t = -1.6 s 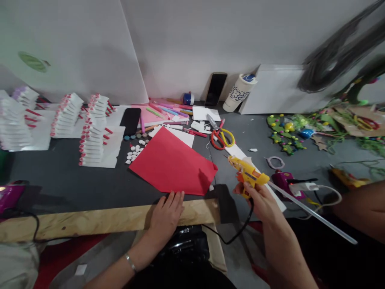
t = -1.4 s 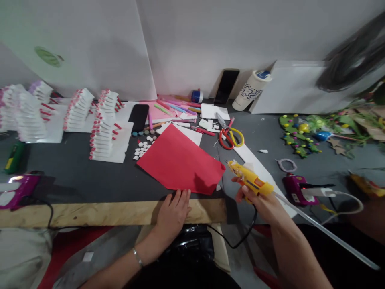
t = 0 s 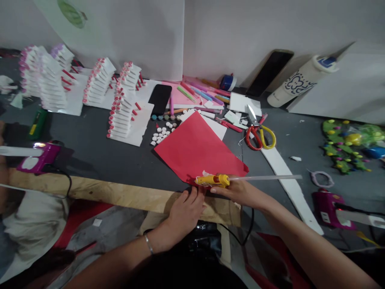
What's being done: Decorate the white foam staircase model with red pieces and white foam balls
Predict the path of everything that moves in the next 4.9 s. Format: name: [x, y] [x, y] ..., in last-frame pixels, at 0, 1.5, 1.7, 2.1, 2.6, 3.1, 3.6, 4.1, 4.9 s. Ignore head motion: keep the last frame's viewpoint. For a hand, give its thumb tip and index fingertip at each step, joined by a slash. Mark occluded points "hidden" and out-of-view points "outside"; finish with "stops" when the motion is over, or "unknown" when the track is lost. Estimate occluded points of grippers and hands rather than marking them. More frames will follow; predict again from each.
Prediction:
yellow hot glue gun: [215, 181] [233, 184] [239, 186] [254, 192] [254, 186] [232, 187] [228, 184] [241, 190] [224, 182]
right hand: [209, 188]/[203, 184] [228, 195]/[222, 189] [234, 196]/[233, 190] [249, 201]/[246, 198] [249, 196]/[243, 193] [228, 197]/[227, 193] [222, 194]/[222, 189] [236, 200]/[232, 193] [220, 193]/[219, 187]

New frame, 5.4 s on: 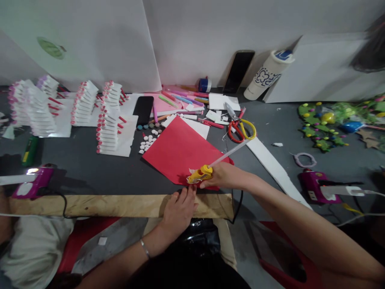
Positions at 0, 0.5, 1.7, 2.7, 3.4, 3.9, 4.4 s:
yellow hot glue gun: [202, 174] [232, 182] [258, 161] stops
left hand: [194, 203]/[195, 190] [193, 201]/[195, 187] [190, 188]/[195, 184] [188, 187]/[194, 182] [181, 195]/[180, 178] [199, 202]/[201, 185] [195, 202]/[197, 198]
right hand: [199, 186]/[199, 180] [228, 192]/[229, 189] [263, 182]/[260, 182] [209, 187]/[201, 186] [208, 193]/[197, 184] [214, 194]/[204, 184] [209, 186]/[206, 188]

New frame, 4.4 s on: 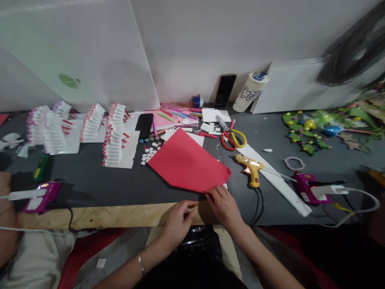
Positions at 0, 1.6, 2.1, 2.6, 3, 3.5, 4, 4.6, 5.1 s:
red paper sheet: [187, 163] [198, 159] [221, 166] [221, 168] [222, 169] [222, 169] [222, 168] [221, 166] [212, 149]
scissors with red and yellow handles: [230, 136] [271, 123] [259, 178] [245, 242] [241, 234] [237, 234] [237, 233] [232, 230] [212, 197]
left hand: [195, 209]/[197, 205] [198, 183]/[189, 176] [211, 176]/[205, 177] [211, 183]/[203, 184] [212, 186]/[206, 188] [213, 186]/[206, 187] [213, 186]/[206, 187] [211, 183]/[203, 181] [196, 161]/[192, 160]
right hand: [207, 193]/[204, 195] [256, 126]/[256, 120] unknown

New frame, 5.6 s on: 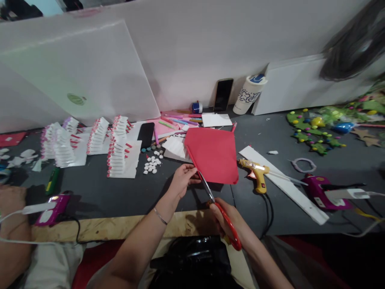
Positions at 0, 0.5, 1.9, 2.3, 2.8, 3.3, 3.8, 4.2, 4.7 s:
scissors with red and yellow handles: [215, 205] [215, 204] [216, 198] [216, 197] [215, 194] [214, 191] [214, 190] [216, 191] [246, 218]
left hand: [198, 169]/[195, 169] [200, 170]/[197, 170] [204, 170]/[199, 172] [204, 172]/[199, 173] [204, 173]/[201, 173] [205, 173]/[202, 174] [207, 173]/[202, 175] [203, 167]/[201, 168] [201, 168]/[198, 168]
right hand: [207, 204]/[208, 210] [207, 203]/[209, 210] [206, 197]/[209, 202] [206, 196]/[209, 202] [204, 194]/[208, 198] [204, 192]/[206, 195] [203, 193]/[206, 196] [208, 195]/[210, 200] [244, 220]/[238, 231]

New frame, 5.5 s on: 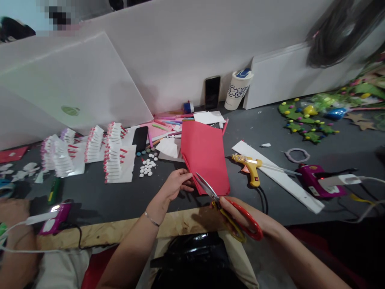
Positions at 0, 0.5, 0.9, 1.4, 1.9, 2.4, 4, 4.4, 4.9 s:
red paper sheet: [206, 156] [207, 155] [209, 156] [211, 157] [212, 159] [214, 160] [182, 111] [170, 122] [162, 123]
scissors with red and yellow handles: [223, 204] [211, 196] [208, 195] [209, 193] [207, 189] [208, 186] hidden [235, 189] [214, 165]
thin red rolled paper strip: hidden hidden hidden hidden hidden [198, 187] [138, 92] [153, 114] [163, 155]
left hand: [196, 174]/[192, 176] [201, 180]/[196, 181] [202, 180]/[196, 182] [203, 182]/[196, 183] [204, 185]/[199, 185] [203, 187]/[199, 187] [161, 100]/[155, 106] [159, 123]/[159, 126] [161, 165]/[166, 163]
right hand: [217, 198]/[218, 214] [203, 196]/[207, 203] [199, 195]/[204, 203] [200, 192]/[204, 201] [200, 188]/[203, 198] [199, 185]/[205, 194] unknown

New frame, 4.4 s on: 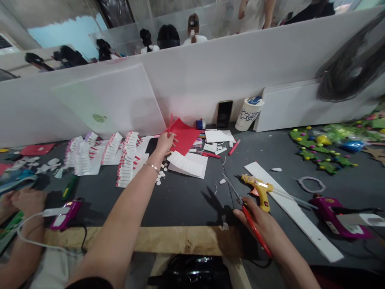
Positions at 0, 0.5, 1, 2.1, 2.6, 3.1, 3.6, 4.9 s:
scissors with red and yellow handles: [245, 210] [224, 182] [235, 198] [236, 202] stops
thin red rolled paper strip: [171, 127] [174, 165] [200, 184] [173, 184] [178, 180] [181, 177] [184, 177] [188, 175]
plain white foam staircase model: [188, 164] [188, 164] [195, 176] [203, 177] stops
left hand: [175, 135]/[175, 138] [171, 174]/[176, 174] [187, 190]/[190, 183] [175, 188]/[175, 187] [178, 184]/[179, 182] [182, 185]/[182, 183] [185, 189]/[186, 189] [188, 188]/[190, 189]
right hand: [234, 209]/[237, 206] [217, 179]/[220, 175] [229, 197]/[234, 190] [231, 205]/[237, 194] stops

